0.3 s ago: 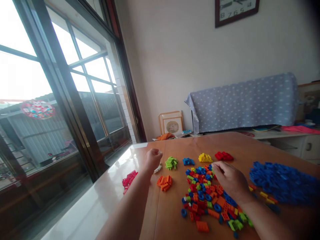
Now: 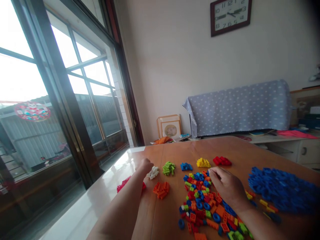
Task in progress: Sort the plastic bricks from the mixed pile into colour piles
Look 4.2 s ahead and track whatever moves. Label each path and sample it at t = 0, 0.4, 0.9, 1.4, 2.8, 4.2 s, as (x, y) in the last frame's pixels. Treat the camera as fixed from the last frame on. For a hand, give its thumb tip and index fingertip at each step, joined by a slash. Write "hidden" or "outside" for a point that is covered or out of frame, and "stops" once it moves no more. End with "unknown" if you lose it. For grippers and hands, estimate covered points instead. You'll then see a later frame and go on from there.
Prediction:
right hand: (211, 172)/(211, 176) (212, 170)/(213, 175) (213, 170)/(213, 176) (206, 188)/(205, 191) (204, 189)/(207, 193) (206, 202)/(205, 203)

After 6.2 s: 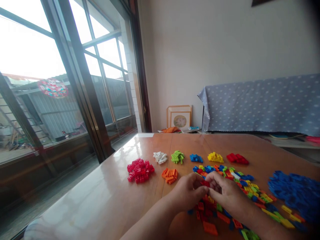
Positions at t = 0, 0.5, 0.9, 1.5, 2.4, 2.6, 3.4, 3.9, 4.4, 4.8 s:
orange brick: hidden hidden hidden hidden hidden hidden hidden (205, 193) (182, 170) hidden
left hand: (208, 191)/(206, 186) (164, 164)/(164, 163) (146, 163)/(145, 161) (179, 164)/(180, 160) (209, 192)/(212, 188) (210, 194)/(213, 190) (212, 196)/(216, 190) (213, 197)/(211, 193) (180, 175)/(179, 175) (170, 166)/(167, 172)
right hand: (207, 189)/(206, 188) (209, 184)/(207, 180) (213, 181)/(209, 177) (235, 173)/(229, 166) (237, 186)/(232, 186) (239, 204)/(239, 203) (235, 204)/(232, 202) (213, 184)/(216, 189) (218, 176)/(217, 179) (226, 173)/(224, 176)

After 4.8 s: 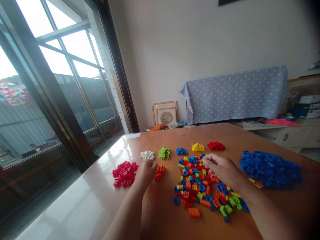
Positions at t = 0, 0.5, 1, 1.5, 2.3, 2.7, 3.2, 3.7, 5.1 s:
orange brick: hidden hidden hidden hidden (178, 169) (155, 167) hidden hidden hidden
left hand: (156, 164)/(154, 170) (165, 165)/(162, 171) (179, 174)/(177, 180) (185, 180)/(185, 184) (175, 173)/(177, 171) (152, 168)/(154, 168) (153, 166)/(155, 168) (185, 179)/(187, 183) (189, 183)/(191, 186)
right hand: (205, 161)/(204, 164) (210, 183)/(214, 183) (210, 191)/(210, 186) (210, 186)/(206, 183) (194, 172)/(193, 172) (200, 164)/(199, 167) (207, 161)/(207, 166) (218, 174)/(222, 178) (210, 186)/(208, 183)

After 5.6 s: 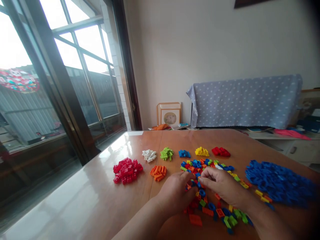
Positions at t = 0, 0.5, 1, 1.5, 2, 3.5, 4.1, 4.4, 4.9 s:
orange brick: (189, 187) (168, 162) hidden hidden hidden hidden hidden hidden hidden
small blue brick: hidden hidden hidden hidden hidden (202, 165) (208, 163) (210, 161) (267, 157)
left hand: (195, 191)/(197, 184) (168, 164)/(168, 165) (152, 167)/(153, 166) (152, 165)/(155, 164) (174, 167)/(176, 169) (211, 170)/(205, 169) (213, 167)/(209, 167) (208, 166)/(208, 165) (206, 161)/(205, 164)
right hand: (200, 179)/(204, 184) (199, 173)/(198, 178) (204, 169)/(203, 175) (211, 163)/(209, 168) (204, 179)/(200, 178) (206, 171)/(203, 166) (209, 169)/(204, 162) (213, 161)/(207, 164) (269, 158)/(263, 157)

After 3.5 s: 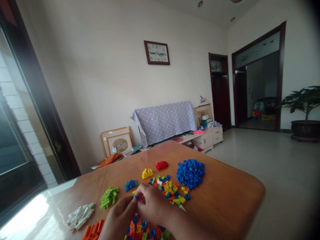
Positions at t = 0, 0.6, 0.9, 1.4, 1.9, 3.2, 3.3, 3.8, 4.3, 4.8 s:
small blue brick: (135, 198) (142, 192) (143, 189) (179, 163) hidden hidden hidden hidden hidden hidden
left hand: (140, 200)/(140, 200) (144, 195)/(145, 194) (141, 196)/(143, 193) (138, 191)/(141, 193) (143, 193)/(146, 193) (139, 193)/(138, 191) (137, 193)/(137, 191) (126, 193)/(126, 192) (121, 194)/(122, 194) (121, 194)/(121, 193)
right hand: (139, 203)/(137, 198) (144, 197)/(140, 192) (144, 188)/(142, 192) (179, 163)/(178, 163) (191, 161)/(190, 159) (188, 161)/(187, 160) (188, 162)/(186, 160) (158, 196)/(157, 186) (145, 217)/(143, 201) (166, 185)/(167, 187)

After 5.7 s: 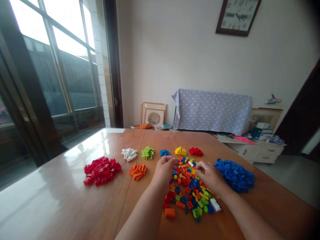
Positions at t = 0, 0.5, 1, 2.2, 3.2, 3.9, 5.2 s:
small yellow brick: (194, 169) (189, 170) (188, 170) (186, 151) hidden hidden hidden
left hand: (177, 159)/(175, 161) (190, 176)/(188, 174) (184, 176)/(186, 173) (165, 155)/(163, 155) (169, 158)/(168, 157) (175, 160)/(173, 161) (155, 153)/(153, 151)
right hand: (197, 170)/(197, 171) (192, 170)/(191, 169) (190, 173)/(188, 172) (186, 152)/(189, 154) (196, 167)/(199, 171) (194, 172)/(193, 171) (171, 164)/(170, 158)

